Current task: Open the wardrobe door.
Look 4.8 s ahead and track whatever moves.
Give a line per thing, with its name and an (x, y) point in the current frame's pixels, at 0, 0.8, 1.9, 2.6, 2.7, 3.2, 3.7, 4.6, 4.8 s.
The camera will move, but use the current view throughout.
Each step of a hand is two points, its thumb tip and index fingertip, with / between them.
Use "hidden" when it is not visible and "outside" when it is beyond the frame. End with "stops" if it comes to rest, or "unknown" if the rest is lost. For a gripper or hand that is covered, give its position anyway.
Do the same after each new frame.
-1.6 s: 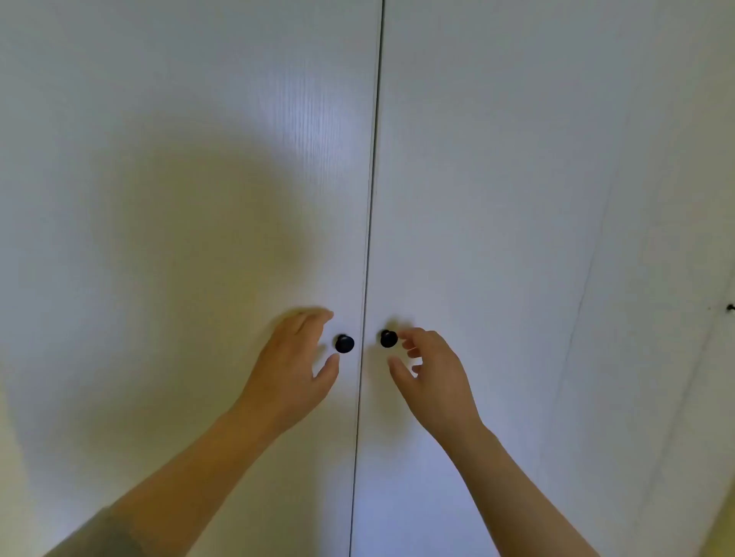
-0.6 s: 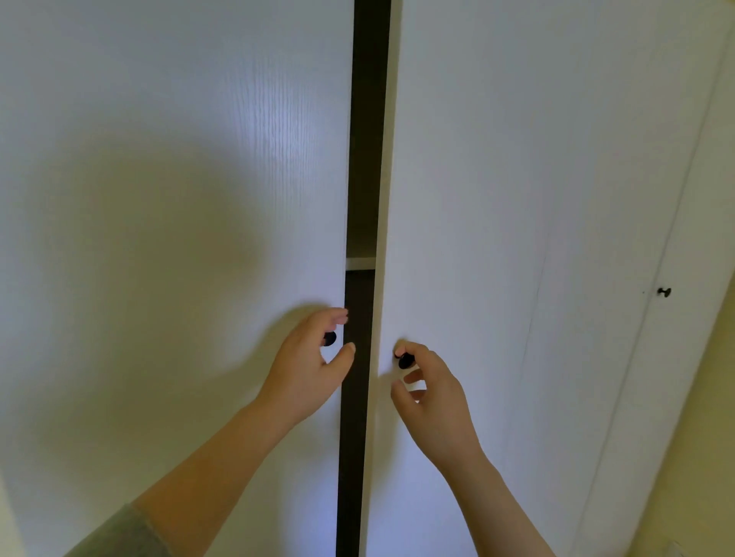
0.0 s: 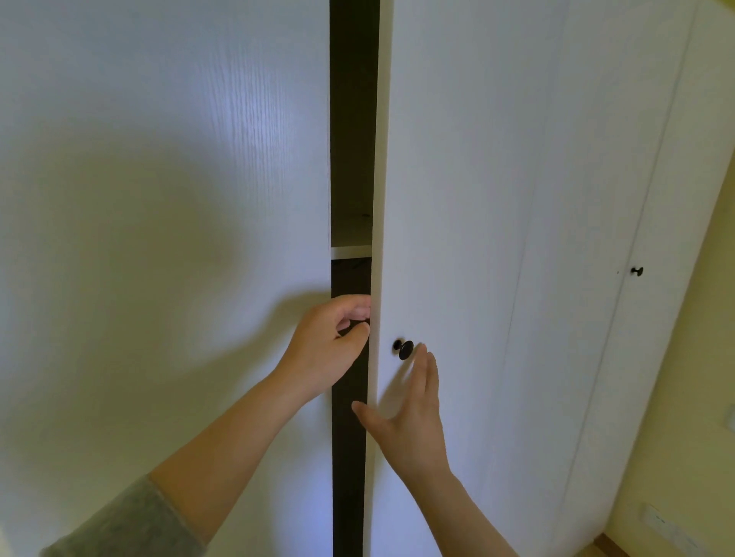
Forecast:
white wardrobe door with black knob: (448, 276) (487, 314) (641, 348) (630, 325) (630, 325) (630, 325) (630, 325) hidden hidden
white wardrobe door with black knob: (167, 276) (167, 276) (167, 276) (167, 276) (167, 276) (222, 285) (261, 295) (300, 415) (219, 489)
left hand: (362, 323)/(385, 300) (376, 380)/(387, 361) (526, 425)/(536, 406) (360, 380)/(370, 365) (330, 372)/(338, 359) (321, 338)/(327, 329) (336, 382)/(340, 353) outside/(162, 535) outside
right hand: (352, 401)/(422, 343) (419, 441)/(475, 369) outside (445, 408)/(438, 401) (414, 400)/(406, 392) (398, 357)/(391, 351) (361, 303)/(352, 294) (321, 426)/(325, 416) (246, 553)/(202, 493)

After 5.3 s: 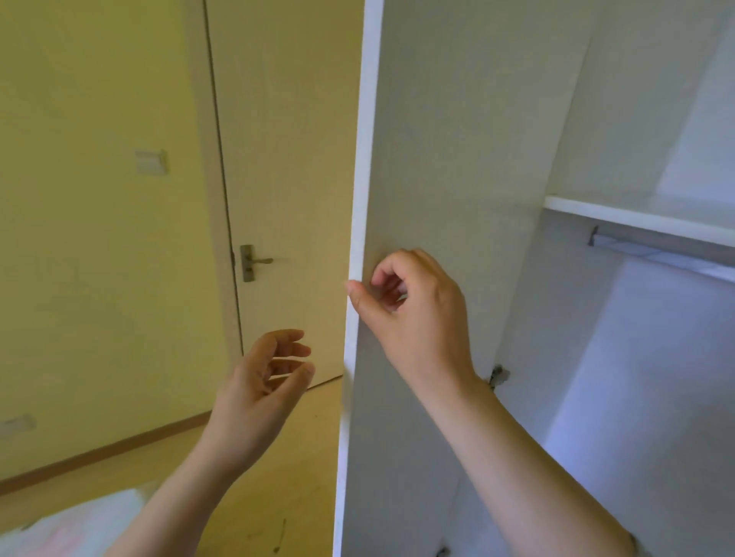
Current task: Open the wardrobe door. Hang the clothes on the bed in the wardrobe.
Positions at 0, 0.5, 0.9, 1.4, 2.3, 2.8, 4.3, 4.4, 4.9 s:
white wardrobe door with black knob: (454, 241) (396, 223) (410, 219) (410, 219) hidden hidden hidden hidden hidden
left hand: (310, 361)/(307, 333) (241, 309)/(242, 287) (250, 310)/(247, 286) (126, 338)/(118, 316) outside (76, 271)/(72, 267) outside outside outside
right hand: (351, 281)/(381, 290) (312, 246)/(328, 255) (292, 258)/(301, 264) (175, 304)/(172, 305) (38, 305)/(33, 308) (121, 258)/(119, 258) outside outside outside

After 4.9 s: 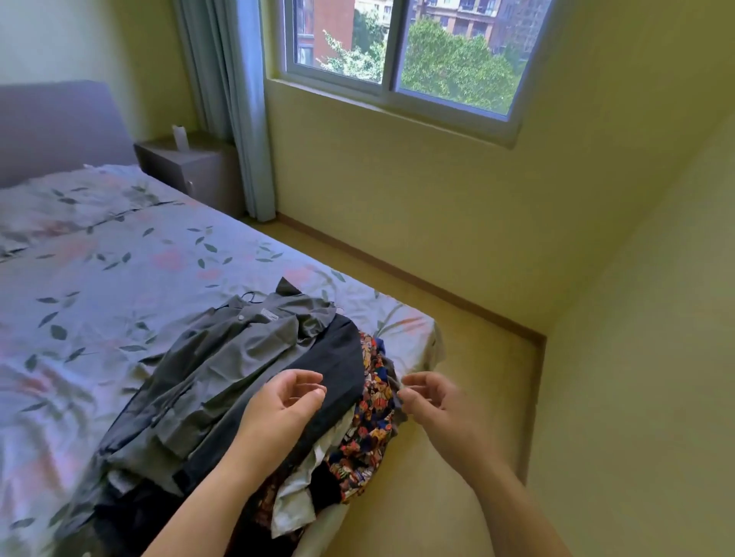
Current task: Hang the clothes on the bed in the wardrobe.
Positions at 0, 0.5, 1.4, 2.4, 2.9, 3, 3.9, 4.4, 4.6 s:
grey shirt on purple hanger: (218, 373) (218, 373) (218, 373) (245, 353) (257, 349) (256, 354) (270, 390) (266, 386) (265, 377)
left hand: (319, 393)/(322, 381) (345, 312)/(346, 305) (301, 322)/(302, 316) (293, 330)/(291, 326) (299, 319)/(284, 326) (302, 324)/(276, 337) (314, 390)/(290, 389) (298, 372)/(280, 373) (315, 339)/(311, 349)
right hand: (399, 391)/(398, 385) (393, 289)/(389, 288) (336, 303)/(338, 312) (314, 319)/(318, 322) (320, 339)/(323, 342) (325, 342)/(327, 343) (322, 341)/(327, 349) (323, 338)/(321, 344) (324, 344)/(323, 351)

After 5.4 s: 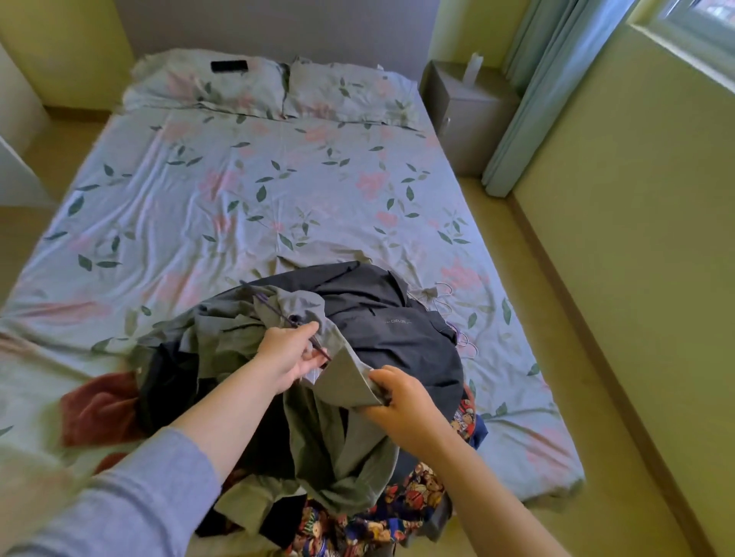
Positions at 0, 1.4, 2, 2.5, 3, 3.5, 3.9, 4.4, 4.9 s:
grey shirt on purple hanger: (304, 396) (344, 308) (409, 309) (407, 319) (404, 308) (412, 312) (410, 320) (403, 323) (371, 302)
black jacket on beige hanger: (385, 327) (385, 327) (385, 327) (385, 327) (458, 331) (460, 335) (457, 349) (470, 331) (493, 281)
left hand: (319, 327)/(316, 334) (383, 180)/(404, 189) (420, 223)/(431, 235) (414, 263)/(426, 271) (412, 273)/(422, 280) (415, 276)/(425, 282) (412, 280)/(423, 284) (402, 272)/(410, 278) (346, 218)/(360, 227)
right hand: (352, 403)/(359, 399) (425, 273)/(426, 256) (479, 280)/(475, 273) (475, 321)/(470, 323) (449, 326)/(447, 326) (448, 327)/(449, 329) (443, 335)/(447, 341) (447, 315)/(446, 311) (444, 258)/(457, 278)

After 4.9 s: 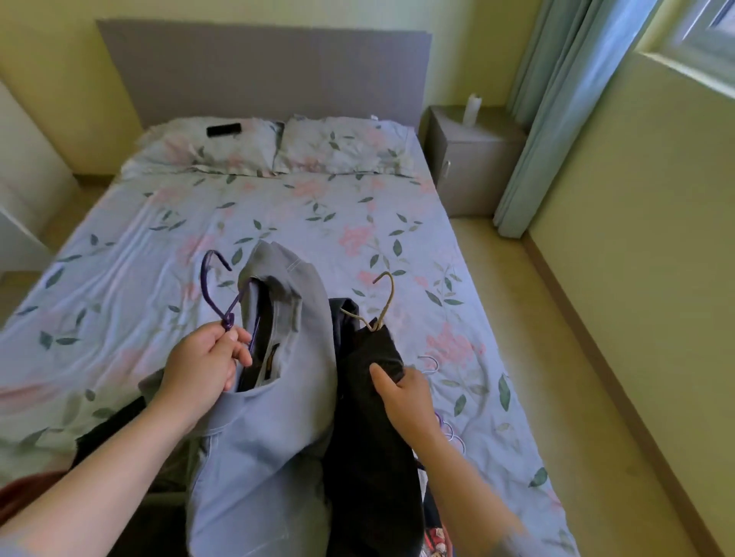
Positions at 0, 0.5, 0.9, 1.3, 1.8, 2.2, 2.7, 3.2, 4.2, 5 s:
grey shirt on purple hanger: (258, 436) outside hidden hidden hidden hidden hidden hidden hidden hidden
black jacket on beige hanger: (370, 454) (145, 448) hidden hidden hidden hidden hidden hidden hidden hidden
left hand: (228, 330)/(247, 340) outside unknown
right hand: (372, 366)/(387, 393) (158, 227)/(196, 293) unknown

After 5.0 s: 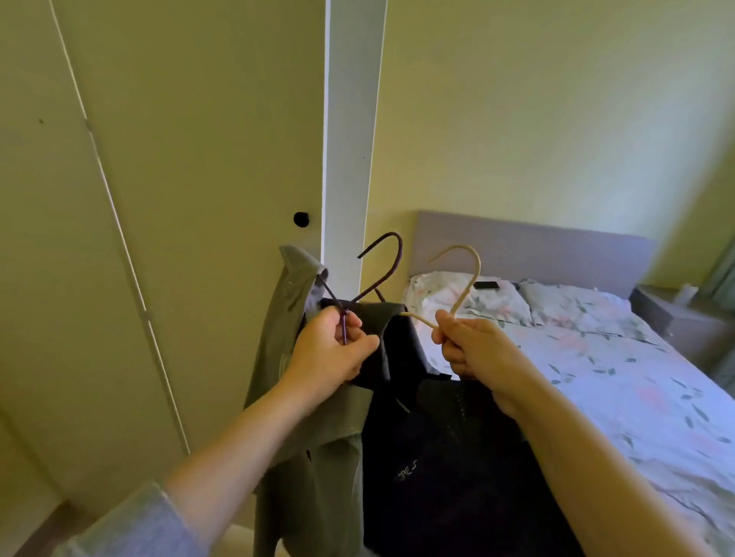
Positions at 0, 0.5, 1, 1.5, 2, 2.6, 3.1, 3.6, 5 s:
grey shirt on purple hanger: (304, 442) (390, 486) (439, 500) (381, 387) (370, 354) (388, 312) (366, 293) (348, 267) (242, 216)
black jacket on beige hanger: (448, 465) (521, 507) (578, 520) (466, 387) (444, 350) (440, 298) (403, 277) (376, 253) (263, 208)
left hand: (372, 336)/(360, 333) (453, 376)/(463, 399) (453, 365)/(464, 391) (399, 292)/(408, 309) (402, 271)/(410, 289) (383, 251)/(391, 267) (354, 242)/(365, 257) (329, 223)/(335, 242) (215, 180)/(228, 192)
right hand: (440, 310)/(436, 344) (556, 349)/(551, 381) (602, 363)/(591, 398) (507, 285)/(497, 314) (490, 263)/(480, 288) (444, 238)/(447, 256) (402, 225)/(403, 237) (371, 206)/(369, 225) (244, 165)/(248, 179)

